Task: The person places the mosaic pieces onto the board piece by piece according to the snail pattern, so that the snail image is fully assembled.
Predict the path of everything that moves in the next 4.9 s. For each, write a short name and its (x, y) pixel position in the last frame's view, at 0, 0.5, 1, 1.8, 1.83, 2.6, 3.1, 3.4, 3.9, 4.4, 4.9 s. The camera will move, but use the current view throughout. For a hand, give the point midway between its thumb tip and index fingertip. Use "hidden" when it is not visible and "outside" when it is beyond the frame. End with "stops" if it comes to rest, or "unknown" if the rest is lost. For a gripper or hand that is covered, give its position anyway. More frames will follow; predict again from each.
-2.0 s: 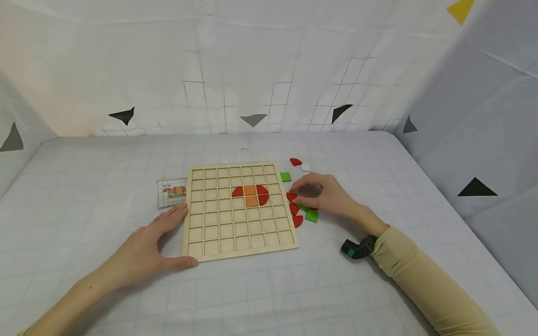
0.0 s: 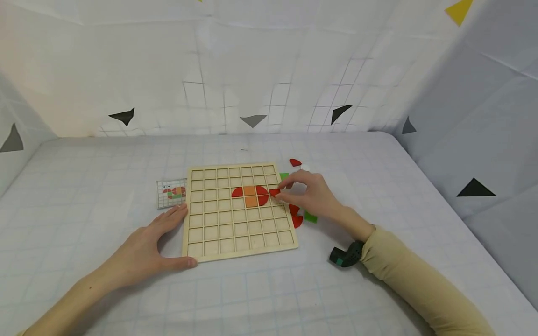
red quarter-circle tile: (275, 192) (245, 200) (239, 200) stops
right hand: (284, 194) (252, 199) (247, 202) (246, 204) (246, 203) (256, 190) (296, 161) (301, 162) (301, 165) (301, 165) (295, 174)

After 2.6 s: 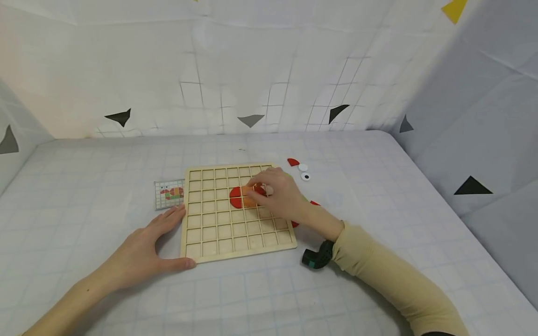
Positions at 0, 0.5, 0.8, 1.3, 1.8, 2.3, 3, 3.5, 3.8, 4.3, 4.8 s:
red quarter-circle tile: (293, 161) (293, 161) (292, 161) (294, 164) (294, 164) (288, 171) (268, 203) (265, 210) stops
right hand: (254, 191) (294, 160) (299, 161) (299, 165) (299, 165) (293, 173) (273, 207) (270, 213) (270, 213) (270, 213) (273, 208)

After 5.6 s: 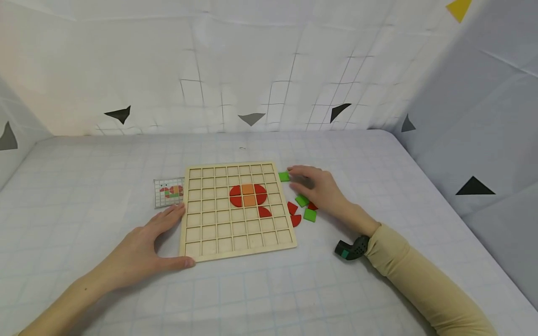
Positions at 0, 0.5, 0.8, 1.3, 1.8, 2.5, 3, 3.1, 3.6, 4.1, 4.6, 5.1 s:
green square tile: (284, 176) (285, 183) (285, 183) (288, 181) (272, 196) (252, 211) stops
right hand: (295, 180) (296, 183) (296, 183) (298, 182) (283, 197) (262, 212) (262, 212) (262, 213) (262, 213) (271, 204) (309, 197) (308, 195)

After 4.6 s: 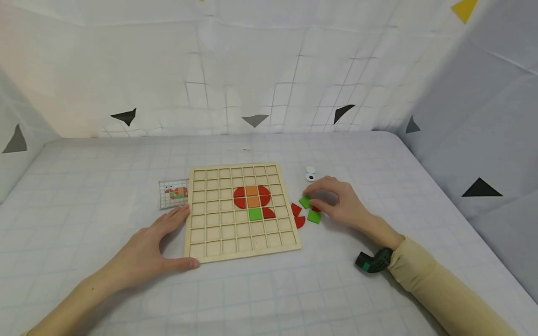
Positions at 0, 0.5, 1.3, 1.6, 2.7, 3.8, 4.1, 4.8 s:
green square tile: (305, 202) (303, 195) (303, 194) (303, 192) (272, 204) (243, 215) stops
right hand: (313, 199) (312, 197) (314, 195) (314, 194) (283, 206) (252, 218) stops

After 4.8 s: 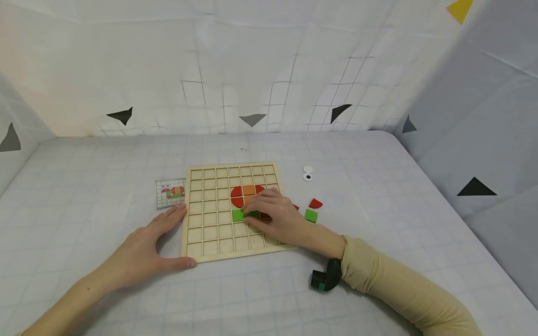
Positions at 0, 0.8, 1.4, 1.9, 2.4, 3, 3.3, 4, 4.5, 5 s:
red quarter-circle tile: (292, 209) (292, 209) (293, 208) (293, 207) (292, 203) (293, 201) (280, 200) (227, 216) stops
right hand: (249, 220) (290, 197) (302, 211) (300, 211) (301, 207) (301, 205) (289, 204) (235, 218) stops

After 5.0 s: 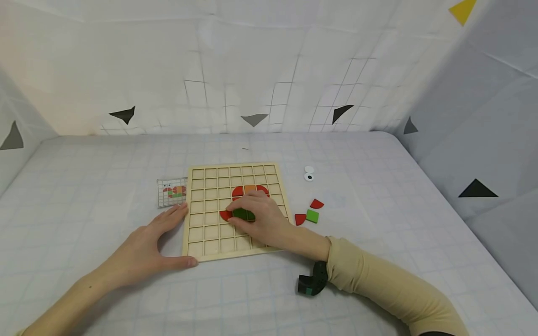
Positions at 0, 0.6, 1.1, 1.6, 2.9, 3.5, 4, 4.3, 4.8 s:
green square tile: (312, 216) (312, 216) (312, 216) (310, 211) (305, 195) (255, 202) (234, 204) (228, 203) (225, 203)
right hand: (233, 217) (252, 209) (304, 205) (316, 211) (313, 197) (262, 204) (241, 205) (234, 205) (233, 203)

